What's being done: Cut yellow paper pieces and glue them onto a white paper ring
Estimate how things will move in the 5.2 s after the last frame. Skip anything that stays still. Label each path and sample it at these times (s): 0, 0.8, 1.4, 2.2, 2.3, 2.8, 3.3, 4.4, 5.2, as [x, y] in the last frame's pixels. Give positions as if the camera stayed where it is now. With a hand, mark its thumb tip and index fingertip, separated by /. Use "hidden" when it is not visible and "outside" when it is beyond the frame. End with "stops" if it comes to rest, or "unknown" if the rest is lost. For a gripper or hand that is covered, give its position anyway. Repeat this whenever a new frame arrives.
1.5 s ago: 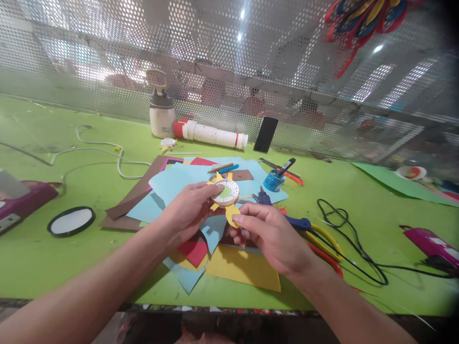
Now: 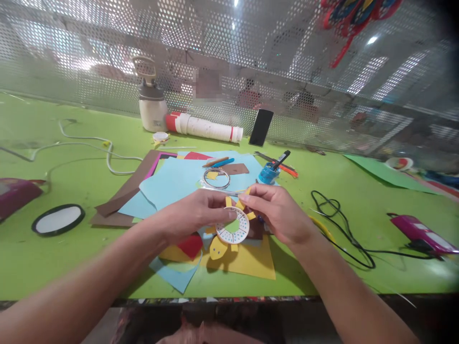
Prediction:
white paper ring turtle with yellow pieces: [232, 226] [236, 207] [234, 207] [232, 207] [231, 206] [226, 196] [219, 192] [227, 199] [227, 220]
left hand: [244, 215]/[249, 217] [242, 202]/[238, 194] [236, 198]/[238, 190] [238, 198]/[246, 195] [238, 197]/[248, 196] [228, 186]/[237, 183] [225, 185]/[230, 185] [232, 187]/[233, 183] [239, 207]/[238, 181]
right hand: [238, 196]/[247, 207] [242, 195]/[239, 185] [247, 190]/[239, 186] [245, 191]/[240, 185] [247, 188]/[240, 184] [261, 197]/[242, 175] [246, 203]/[229, 181] [225, 219]/[232, 171] [240, 195]/[237, 173]

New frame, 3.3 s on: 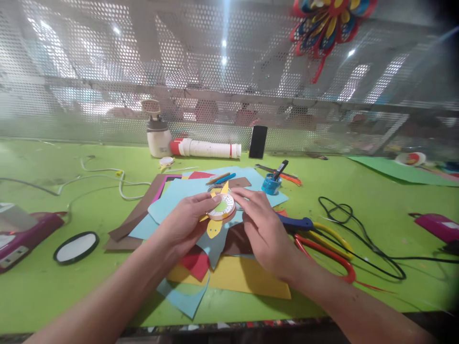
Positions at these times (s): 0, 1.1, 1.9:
white paper ring turtle with yellow pieces: [221, 206] [228, 213] [231, 234]
left hand: [226, 199]/[231, 199] [232, 201]/[233, 196] [240, 219]/[238, 195]
right hand: [248, 215]/[229, 195] [228, 232]/[232, 186] [240, 207]/[237, 187]

